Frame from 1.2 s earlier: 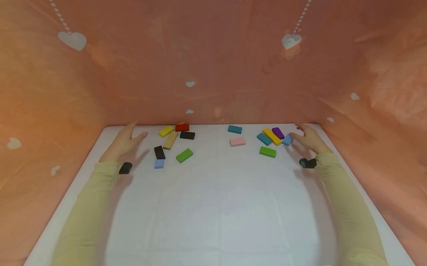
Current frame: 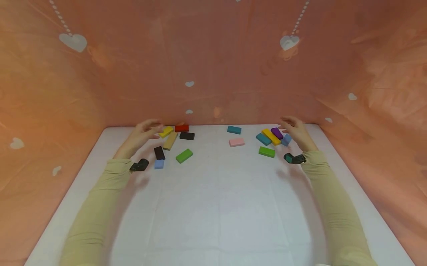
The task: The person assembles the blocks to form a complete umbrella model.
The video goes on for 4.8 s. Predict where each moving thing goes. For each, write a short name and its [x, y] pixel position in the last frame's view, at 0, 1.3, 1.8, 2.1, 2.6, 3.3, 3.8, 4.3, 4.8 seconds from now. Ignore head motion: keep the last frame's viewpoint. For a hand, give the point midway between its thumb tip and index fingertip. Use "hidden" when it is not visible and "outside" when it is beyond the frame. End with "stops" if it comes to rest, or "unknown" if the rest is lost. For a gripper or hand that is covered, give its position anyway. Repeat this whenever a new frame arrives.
left hand: [160, 125] [181, 144] [183, 150] [183, 151] [182, 153] stops
right hand: [277, 119] [248, 133] [243, 136] [242, 137] [238, 139] stops

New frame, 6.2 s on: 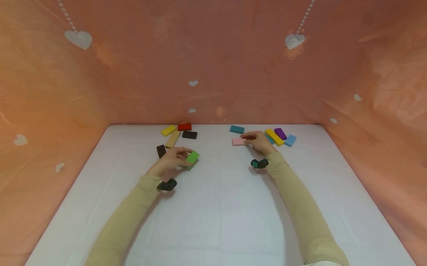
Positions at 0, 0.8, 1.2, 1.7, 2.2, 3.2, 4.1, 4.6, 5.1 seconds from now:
green block: [192, 158] [212, 176] [217, 184] [217, 185] stops
pink block: [239, 142] [239, 142] [239, 142] [238, 141] [238, 142] [239, 141] [238, 144] [232, 145] [224, 155]
left hand: [189, 159] [208, 177] [213, 186] [214, 190] [214, 192] [212, 183] stops
right hand: [240, 140] [240, 140] [239, 140] [237, 140] [237, 141] [237, 141] [235, 143] [231, 145] [223, 152]

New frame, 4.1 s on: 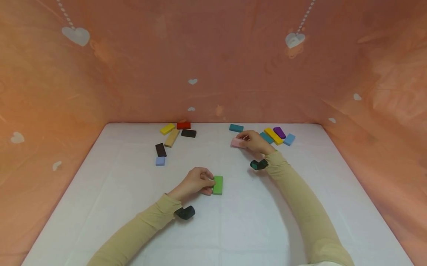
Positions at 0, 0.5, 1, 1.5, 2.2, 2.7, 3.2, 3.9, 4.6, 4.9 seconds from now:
pink block: [238, 143] [232, 144] [224, 154] [220, 165] stops
right hand: [235, 142] [231, 144] [222, 151] [218, 162] [218, 165] stops

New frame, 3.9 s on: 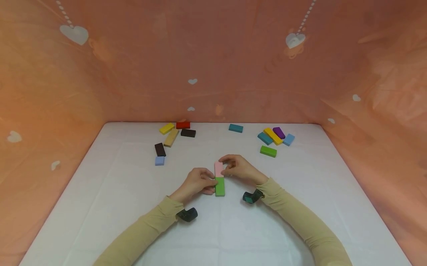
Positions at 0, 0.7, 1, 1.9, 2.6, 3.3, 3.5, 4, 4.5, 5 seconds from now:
right hand: [217, 168] [217, 168] [217, 168] [221, 160] [242, 139] [257, 144] [259, 146] [263, 148] [263, 148] [261, 151]

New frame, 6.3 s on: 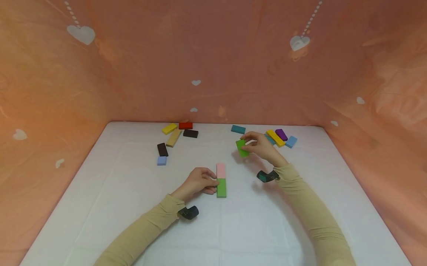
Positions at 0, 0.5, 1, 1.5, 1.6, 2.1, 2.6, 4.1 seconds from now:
green block: [242, 149] [230, 151] [223, 155] stops
right hand: [239, 144] [227, 147] [221, 149] [218, 151] [218, 151] [218, 152] [218, 153] [269, 135]

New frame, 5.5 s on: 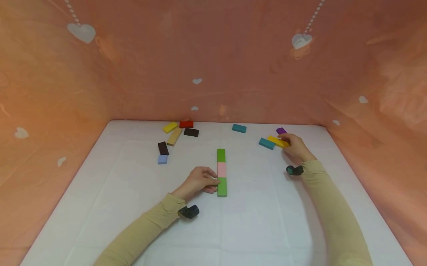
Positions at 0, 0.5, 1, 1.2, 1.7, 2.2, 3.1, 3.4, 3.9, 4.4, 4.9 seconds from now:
long yellow block: [278, 141] [277, 142] [274, 133] [267, 131] [248, 135] [236, 142] [231, 146] stops
right hand: [279, 143] [276, 143] [270, 135] [265, 133] [247, 137] [234, 143] [230, 147] [231, 147] [231, 148] [233, 146] [236, 145]

